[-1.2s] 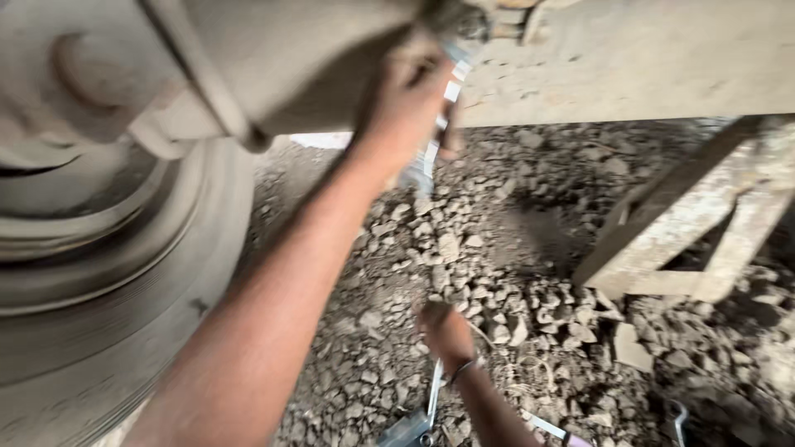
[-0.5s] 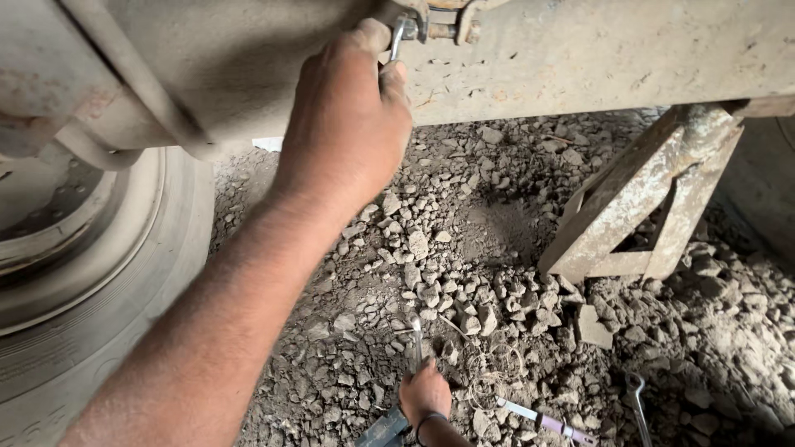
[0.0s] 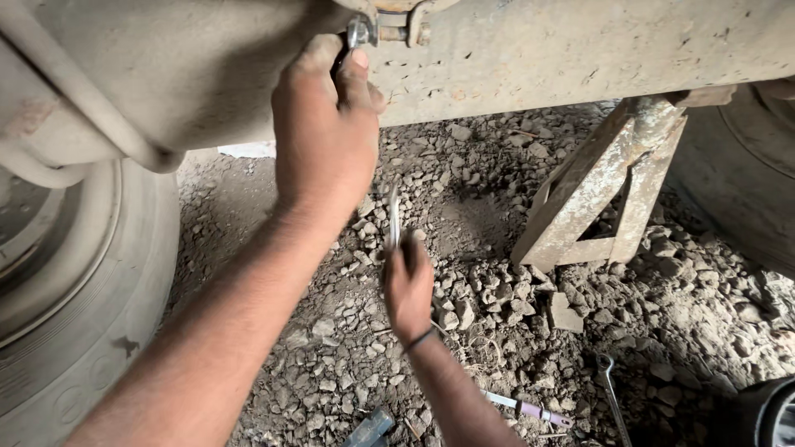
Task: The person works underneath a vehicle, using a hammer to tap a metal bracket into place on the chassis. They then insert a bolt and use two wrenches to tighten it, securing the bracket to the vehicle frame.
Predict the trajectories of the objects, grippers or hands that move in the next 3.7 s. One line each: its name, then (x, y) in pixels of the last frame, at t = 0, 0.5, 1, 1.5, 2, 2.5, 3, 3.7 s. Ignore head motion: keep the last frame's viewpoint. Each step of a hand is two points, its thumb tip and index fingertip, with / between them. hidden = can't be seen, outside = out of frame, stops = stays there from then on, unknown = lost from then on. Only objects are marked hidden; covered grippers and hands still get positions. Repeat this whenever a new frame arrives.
silver offset ring wrench: (394, 228) (447, 91) (443, 96) (467, 105) (444, 88) (452, 111) (482, 101) (438, 82)
left hand: (358, 58)/(370, 68) (355, 65)/(370, 76) (357, 58)/(369, 71) (352, 55)/(374, 58) (348, 50)/(376, 67) stops
right hand: (396, 246)/(393, 241) (433, 124)/(454, 77) (446, 121)/(414, 141) (469, 137)/(443, 168) (448, 100)/(422, 145) (456, 151)/(421, 171) (469, 147)/(435, 162) (442, 94)/(426, 144)

